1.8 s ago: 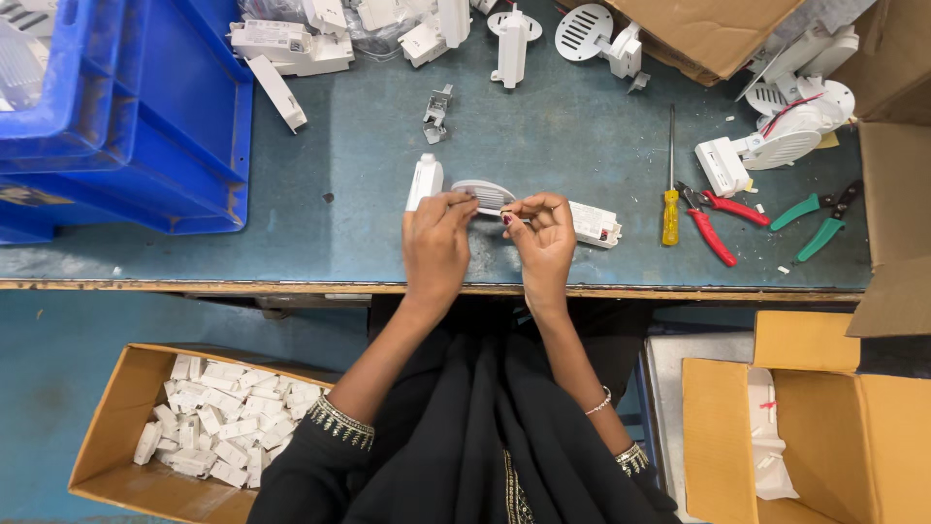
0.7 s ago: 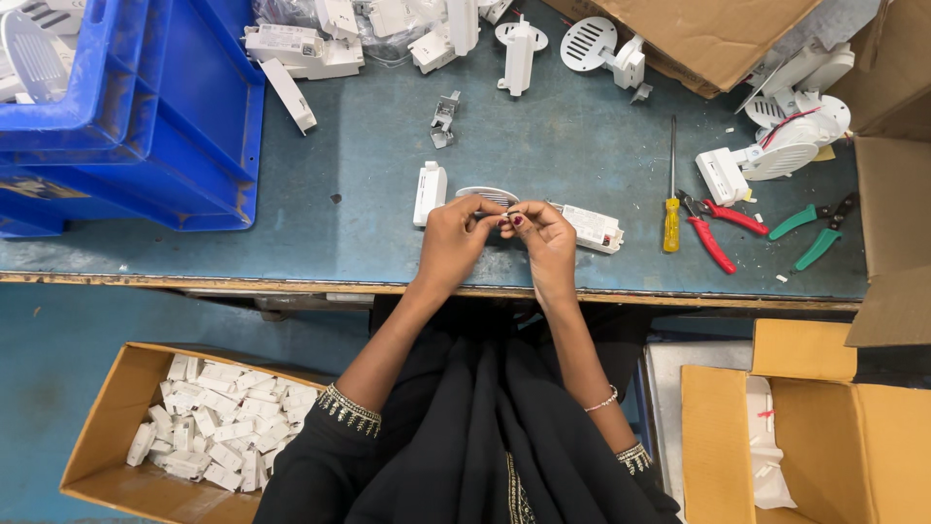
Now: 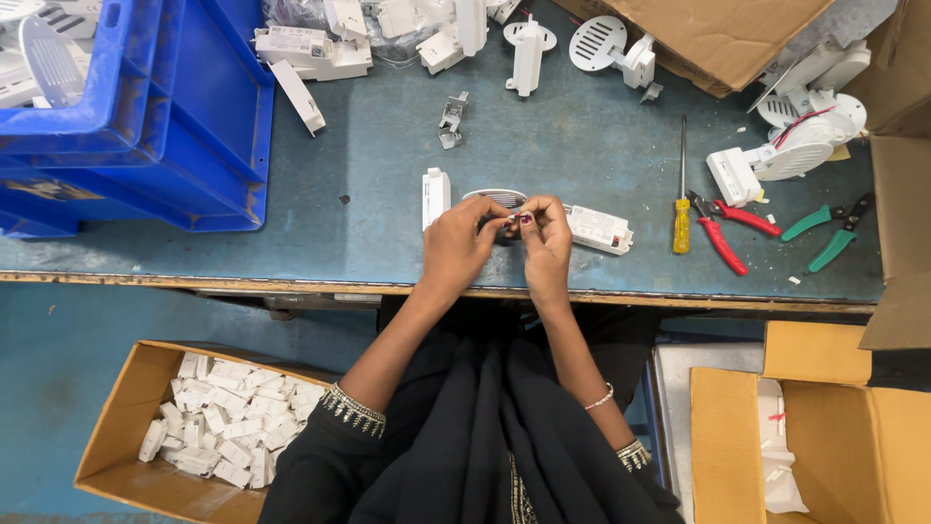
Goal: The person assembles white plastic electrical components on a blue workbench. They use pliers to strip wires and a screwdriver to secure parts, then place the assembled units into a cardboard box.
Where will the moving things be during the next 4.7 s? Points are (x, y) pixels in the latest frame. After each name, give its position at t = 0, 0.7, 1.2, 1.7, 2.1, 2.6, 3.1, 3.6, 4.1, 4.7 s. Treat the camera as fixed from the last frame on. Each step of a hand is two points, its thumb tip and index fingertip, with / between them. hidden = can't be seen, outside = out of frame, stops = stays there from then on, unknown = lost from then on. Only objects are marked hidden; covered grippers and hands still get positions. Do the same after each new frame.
white track light fixture with round vented plate: (463, 202) (460, 201) (464, 196) (475, 194) (480, 196) (486, 197) (457, 191) (464, 199) stops
thin white wire sleeve: (511, 218) (508, 218) (499, 213) (503, 214) (514, 213) (519, 212) (901, 275) (561, 269) (524, 230) (521, 254)
red-handled cutting pliers: (723, 226) (723, 226) (723, 226) (723, 226) (723, 226) (723, 226) (723, 226) (723, 226) (713, 214) (624, 301)
left hand: (505, 217)/(504, 214) (504, 220)/(503, 212) (479, 229)/(480, 210) (475, 193)/(485, 187) (480, 196)/(486, 192) (485, 197)/(487, 196) (461, 198)/(457, 180) (546, 267)/(562, 257) (514, 238)/(521, 233) (527, 257)/(528, 263)
right hand: (522, 212)/(522, 212) (520, 214)/(516, 209) (521, 219)/(521, 210) (505, 213)/(494, 207) (515, 210)/(507, 208) (508, 211)/(500, 211) (911, 242)/(892, 236) (601, 253)/(602, 238) (701, 243)/(741, 205) (621, 321)/(605, 298)

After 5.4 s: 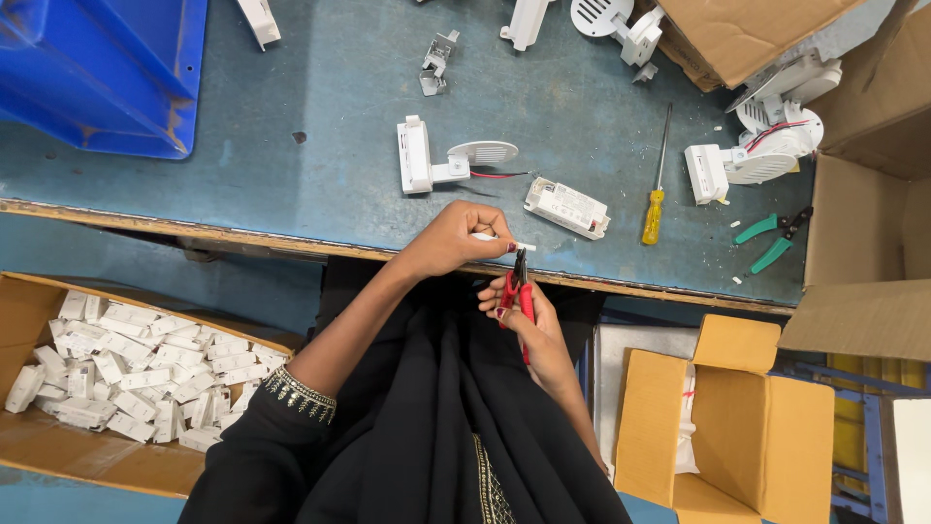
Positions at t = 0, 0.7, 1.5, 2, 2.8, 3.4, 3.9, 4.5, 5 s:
thin white wire sleeve: (502, 242) (500, 241) (500, 241) (495, 234) (504, 215) (505, 215) (503, 212) (571, 213) (582, 173)
red-handled cutting pliers: (516, 293) (529, 292) (533, 289) (529, 282) (690, 207) (694, 222) stops
left hand: (510, 246)/(506, 251) (510, 247)/(504, 252) (509, 245)/(509, 251) (508, 239)/(509, 246) (500, 222)/(511, 232) (498, 221)/(506, 233) (495, 220)/(507, 228) (502, 220)/(508, 190) (500, 191)/(501, 179)
right hand: (504, 311)/(494, 283) (511, 293)/(512, 305) (513, 289)/(520, 290) (508, 293)/(508, 293) (663, 218)/(685, 200) (553, 323)/(550, 321) (536, 313)/(533, 309) (545, 224)/(540, 216) (549, 181)/(553, 167)

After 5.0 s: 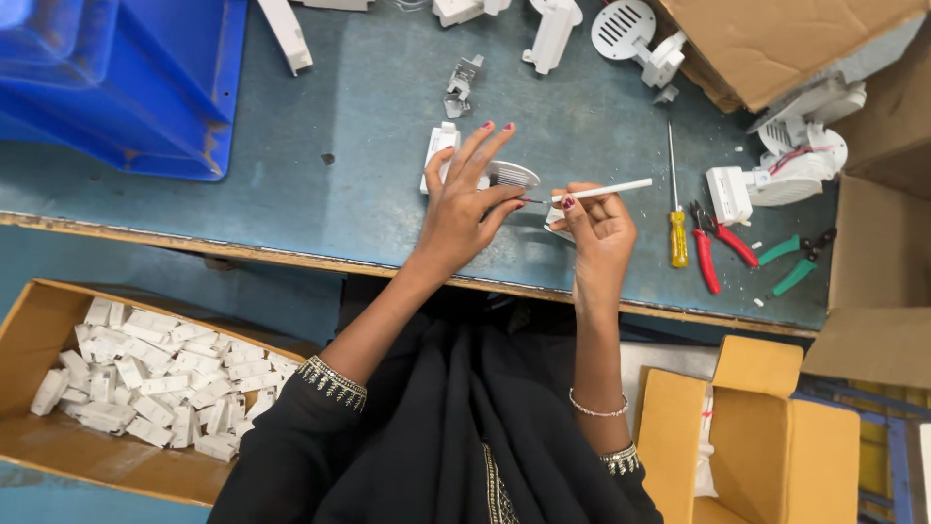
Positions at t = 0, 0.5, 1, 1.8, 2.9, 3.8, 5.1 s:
white track light fixture with round vented plate: (477, 167) (473, 165) (469, 166) (488, 171) (494, 184) (499, 190) (511, 195)
thin white wire sleeve: (602, 191) (592, 192) (575, 192) (549, 180) (544, 197) (538, 201) (544, 217)
left hand: (521, 208)/(521, 196) (521, 205)/(524, 192) (511, 201)/(518, 183) (489, 194)/(491, 161) (508, 212)/(498, 178) (506, 217)/(503, 181) (514, 223)/(503, 191)
right hand: (569, 198)/(573, 184) (559, 195)/(562, 184) (541, 194)/(541, 186) (521, 181)/(515, 183) (546, 201)/(547, 187) (527, 199)/(526, 196) (568, 222)/(564, 213)

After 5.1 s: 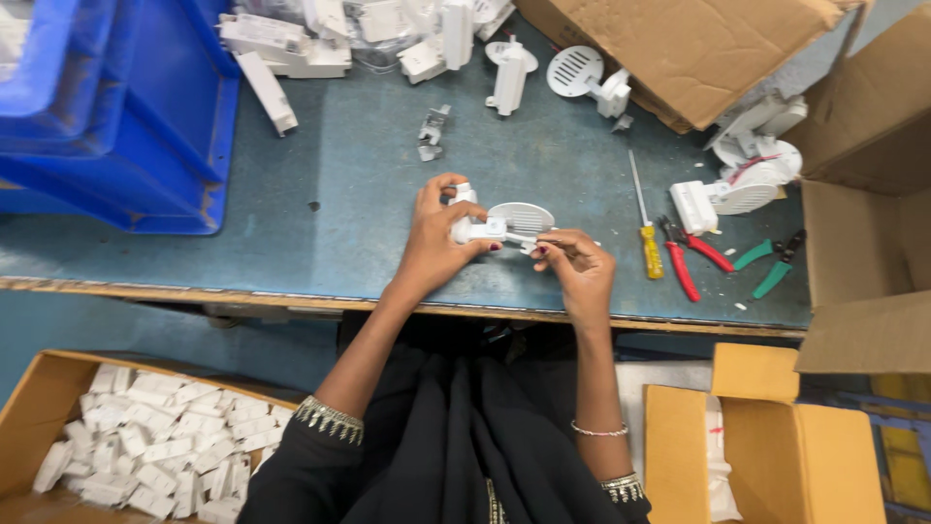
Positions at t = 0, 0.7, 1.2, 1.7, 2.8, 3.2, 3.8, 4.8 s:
white track light fixture with round vented plate: (492, 223) (488, 210) (482, 209) (477, 201) (476, 204) (484, 208) (494, 210) (503, 210)
left hand: (496, 247)/(484, 219) (523, 252)/(532, 233) (518, 240)/(517, 228) (518, 235)/(515, 228) (521, 228)/(514, 225) (527, 231)/(521, 228) (537, 235)/(526, 230) (549, 238)/(542, 228)
right hand: (546, 243)/(542, 235) (537, 247)/(537, 240) (529, 245)/(529, 242) (519, 253)/(520, 245) (532, 245)/(531, 235) (544, 248)/(543, 236) (549, 250)/(558, 248) (558, 250)/(561, 247)

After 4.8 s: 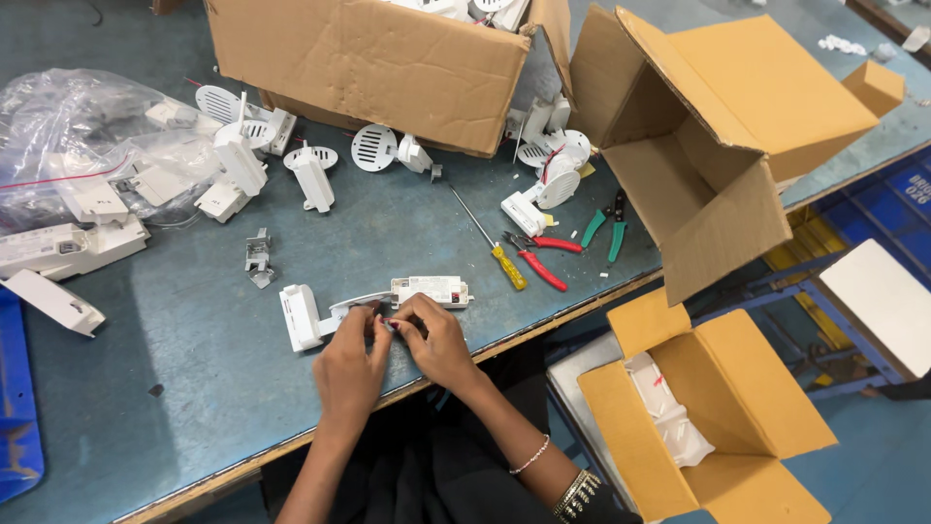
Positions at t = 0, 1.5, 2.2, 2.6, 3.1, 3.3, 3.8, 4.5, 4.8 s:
white track light fixture with round vented plate: (326, 317) (298, 326) (303, 320) (301, 325) stops
yellow-handled screwdriver: (496, 252) (496, 252) (513, 239) (509, 289) (477, 294) (580, 255) (517, 273) (494, 280) (516, 285)
white rectangular LED driver: (431, 293) (415, 338) (406, 332) stops
left hand: (382, 319)/(373, 313) (358, 324)/(354, 318) (360, 327)/(356, 321) (359, 336)/(354, 332) (365, 346)/(359, 340) stops
right hand: (398, 323)/(399, 319) (414, 345)/(400, 322) (521, 257)/(530, 251) (468, 322)/(454, 282) (428, 317)/(426, 297) (583, 245)/(551, 287) (511, 248)/(504, 298) (463, 265)/(469, 296) (498, 258)/(489, 301)

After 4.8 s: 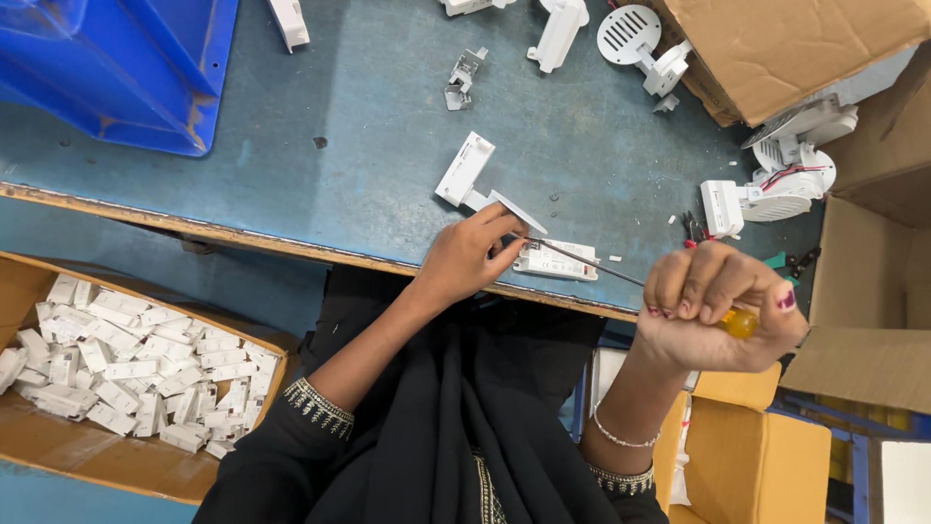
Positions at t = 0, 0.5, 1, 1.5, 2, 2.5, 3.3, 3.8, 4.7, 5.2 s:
yellow-handled screwdriver: (684, 300) (680, 286) (671, 279) (658, 271) (652, 276) (661, 277) (689, 289) (687, 279) (671, 265) (670, 263)
left hand: (521, 244)/(520, 233) (520, 245)/(519, 232) (520, 245)/(521, 230) (526, 246)/(522, 236) (527, 246)/(523, 238) (527, 246)/(529, 239) (527, 248)/(529, 236) (527, 249)/(528, 237) (533, 253)/(534, 242) (527, 256)/(540, 235)
right hand: (790, 291)/(712, 316) (789, 268)/(703, 307) (768, 252)/(696, 293) (743, 238)/(683, 281) (729, 236)/(675, 282) (741, 237)/(682, 283) (801, 265)/(715, 316) (797, 248)/(718, 305) (742, 212)/(704, 277) (734, 210)/(707, 268)

